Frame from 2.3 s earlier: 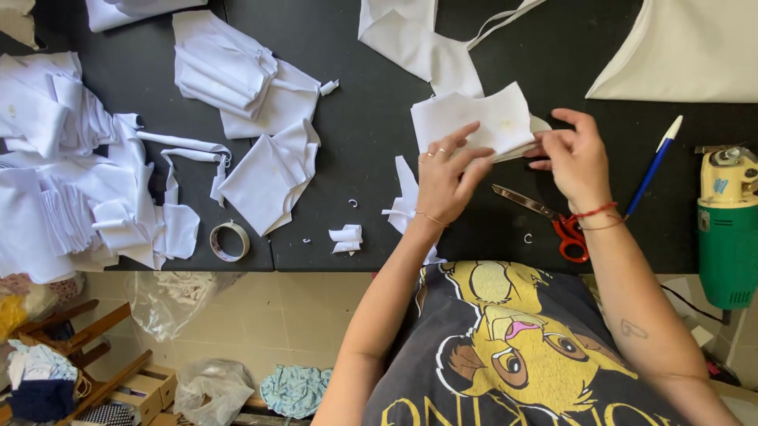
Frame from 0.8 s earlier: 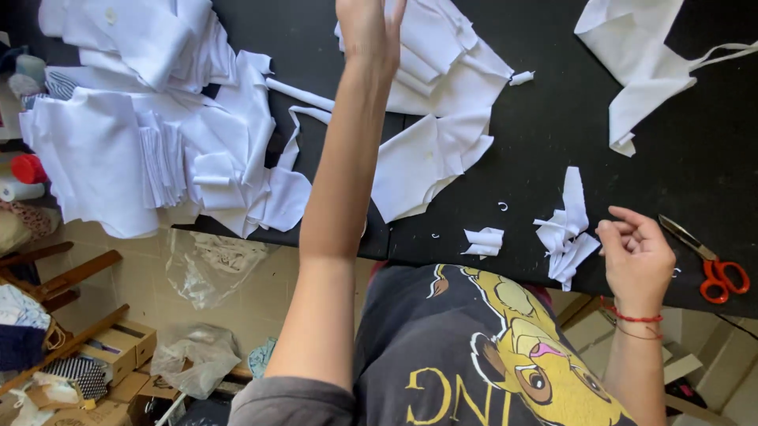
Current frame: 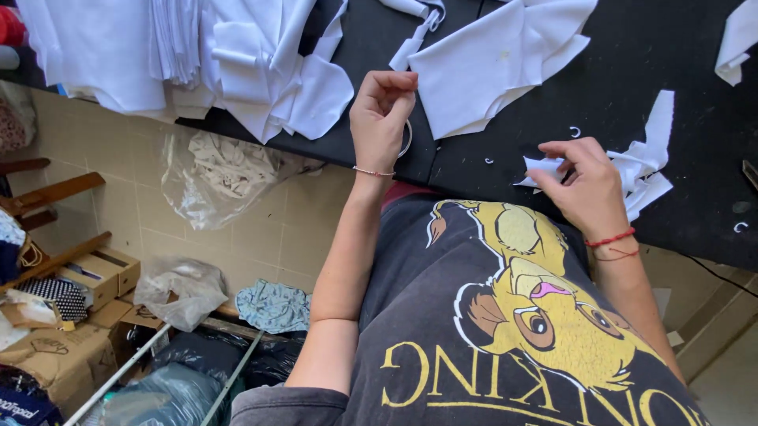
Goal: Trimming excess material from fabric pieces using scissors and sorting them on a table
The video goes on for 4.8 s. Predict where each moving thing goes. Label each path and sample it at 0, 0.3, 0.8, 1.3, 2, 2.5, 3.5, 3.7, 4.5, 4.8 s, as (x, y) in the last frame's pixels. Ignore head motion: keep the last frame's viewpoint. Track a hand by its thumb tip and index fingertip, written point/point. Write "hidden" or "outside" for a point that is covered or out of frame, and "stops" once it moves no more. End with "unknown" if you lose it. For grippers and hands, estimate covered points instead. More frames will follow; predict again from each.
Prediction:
small curled white fabric scrap: (542, 170) (559, 158) (583, 136) (583, 136) hidden hidden hidden hidden (297, 175) hidden
ragged white fabric trimming: (649, 148) (649, 148) (649, 148) (654, 145) (639, 112) (650, 121) (568, 145) (579, 156) (313, 167) hidden
short folded white fabric strip: (647, 194) (647, 194) (647, 194) (634, 197) (672, 185) (752, 170) (728, 146) stops
left hand: (410, 93)/(408, 84) (418, 116)/(422, 101) (523, 137)/(536, 127) (643, 132)/(661, 132) (683, 144)/(704, 129) (661, 146)/(656, 161) (571, 158)/(575, 149) (575, 156)/(579, 152) (304, 159)/(299, 149) (172, 178)/(175, 183)
right hand: (532, 177)/(541, 148) (554, 161)/(566, 146) (718, 182)/(724, 166) (649, 197)/(656, 197) (697, 179)/(714, 181) outside (647, 150)/(656, 142) (618, 159)/(622, 145) (267, 224)/(244, 217) (233, 173)/(206, 138)

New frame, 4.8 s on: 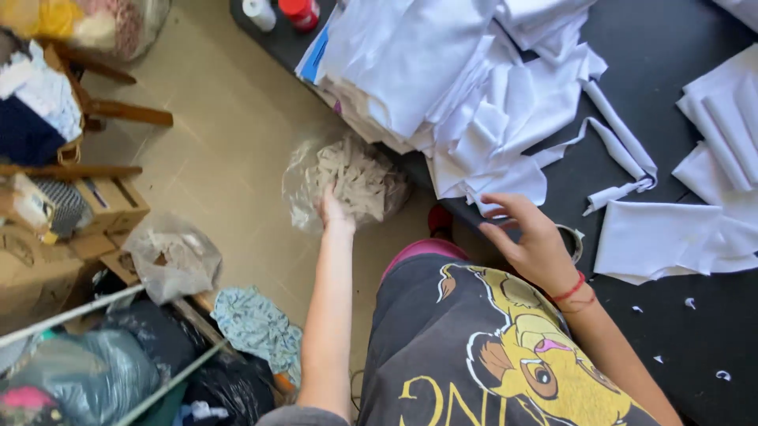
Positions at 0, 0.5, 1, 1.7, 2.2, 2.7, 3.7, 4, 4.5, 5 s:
thick folded bundle of white fabric: (728, 124) (728, 124) (728, 124) (751, 126) outside outside outside outside outside outside
long white fabric panel with yellow dot: hidden hidden outside outside (717, 12) outside stops
left hand: (333, 180)/(323, 182) (549, 65)/(577, 41) (667, 91)/(690, 90) (574, 22)/outside (645, 70)/(696, 52) (567, 1)/outside outside outside (551, 21)/outside outside
right hand: (486, 227)/(488, 193) (562, 230)/(573, 197) (645, 253)/(649, 233) (732, 150)/outside outside outside outside outside stops

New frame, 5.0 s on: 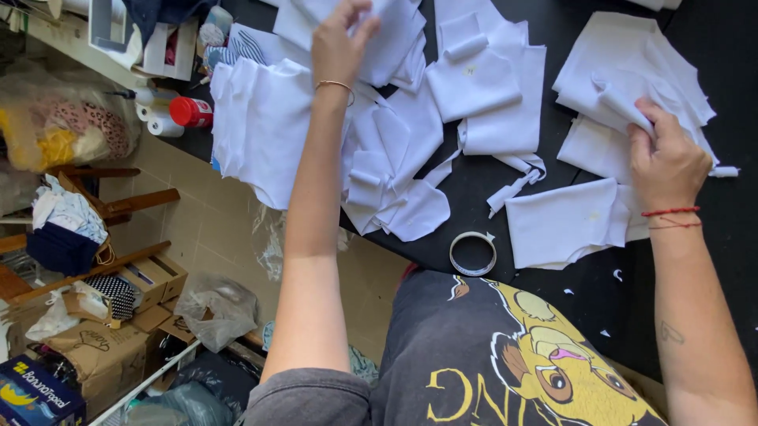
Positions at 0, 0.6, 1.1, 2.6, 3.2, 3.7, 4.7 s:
wide folded white fabric panel: (355, 26) (349, 18) (461, 75) (464, 100) hidden hidden hidden
large folded white fabric panel: hidden hidden (342, 16) (428, 30) (477, 82) stops
white fabric panel with pointed corner: hidden hidden hidden (324, 13) outside outside (579, 177)
left hand: (374, 25)/(369, 10) outside (462, 143)/(478, 118) (434, 56)/(421, 30) (371, 30)/outside outside (569, 273)/(573, 197)
right hand: (638, 128)/(642, 105) (636, 128)/(642, 108) (636, 123)/(641, 102) (615, 137)/(624, 122) (614, 137)/(625, 119) (559, 168)/(625, 81) (555, 240)/(570, 201)

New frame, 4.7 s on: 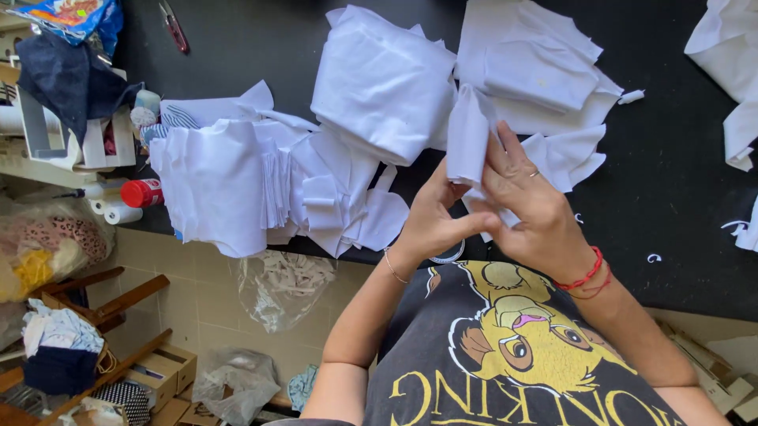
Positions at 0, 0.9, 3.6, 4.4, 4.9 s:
long white fabric panel with yellow dot: hidden hidden (712, 232) (705, 220) (590, 244)
white fabric panel with pointed corner: (469, 136) (506, 182) hidden hidden (714, 234)
left hand: (504, 225)/(483, 157) (436, 159)/(446, 138) (641, 241)/(659, 249) (653, 240)/(646, 234) (527, 284)/(506, 290)
right hand: (472, 198)/(465, 159) (526, 192)/(532, 165) unknown

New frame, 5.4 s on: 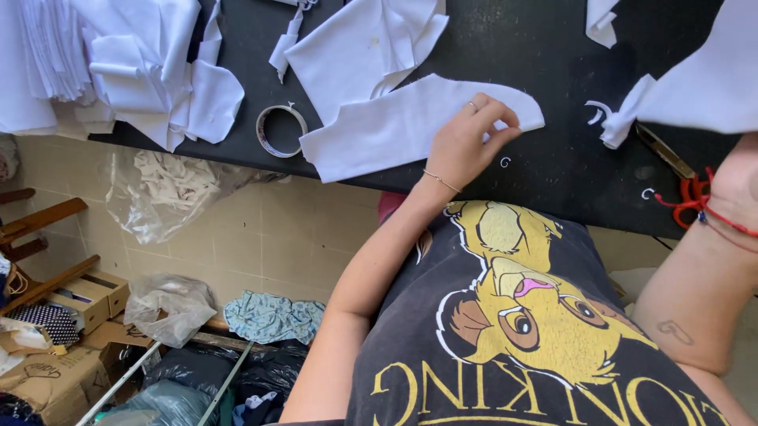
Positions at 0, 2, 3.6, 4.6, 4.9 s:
long white fabric panel with yellow dot: (415, 128) (372, 156) stops
long narrow white fabric strip: (288, 30) (288, 30) outside (463, 80) (450, 60)
left hand: (514, 133)/(511, 131) (314, 169)/(292, 159) outside (433, 87)/(416, 50) (454, 90)/(444, 84)

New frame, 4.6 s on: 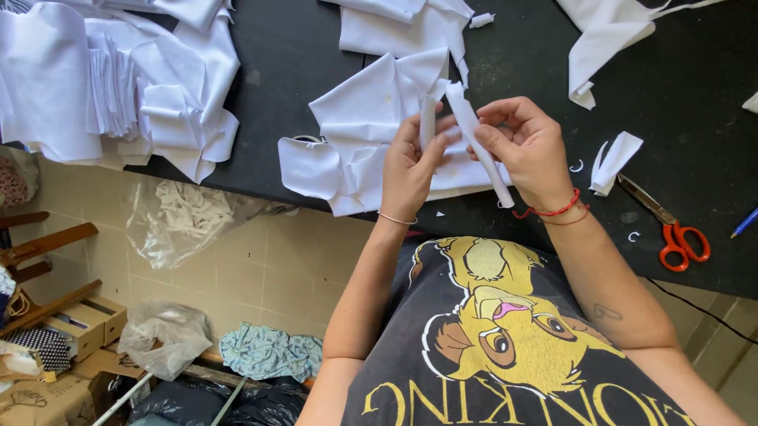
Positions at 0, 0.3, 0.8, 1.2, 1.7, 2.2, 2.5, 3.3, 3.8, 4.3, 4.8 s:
long narrow white fabric strip: (471, 130) (460, 114) (461, 134) (472, 141) (495, 142) (501, 135) (535, 91) (538, 101) (542, 97) (543, 89) (548, 96)
left hand: (446, 135)/(432, 104) (464, 139)/(455, 133) (474, 158)/(457, 119) (469, 156)/(465, 144) (477, 156)/(469, 129) (489, 150)/(499, 124) (513, 97)/(532, 62) (527, 111)/(526, 110) (523, 110)/(522, 78) (525, 110)/(522, 86) (544, 107)/(524, 104)
right hand: (478, 125)/(481, 111) (474, 132)/(477, 123) (483, 143)/(481, 122) (481, 142)/(491, 128) (484, 145)/(492, 128) (520, 128)/(534, 103) (550, 95)/(570, 56) (545, 122)/(551, 116) (548, 120)/(551, 80) (550, 102)/(550, 73) (552, 106)/(565, 82)

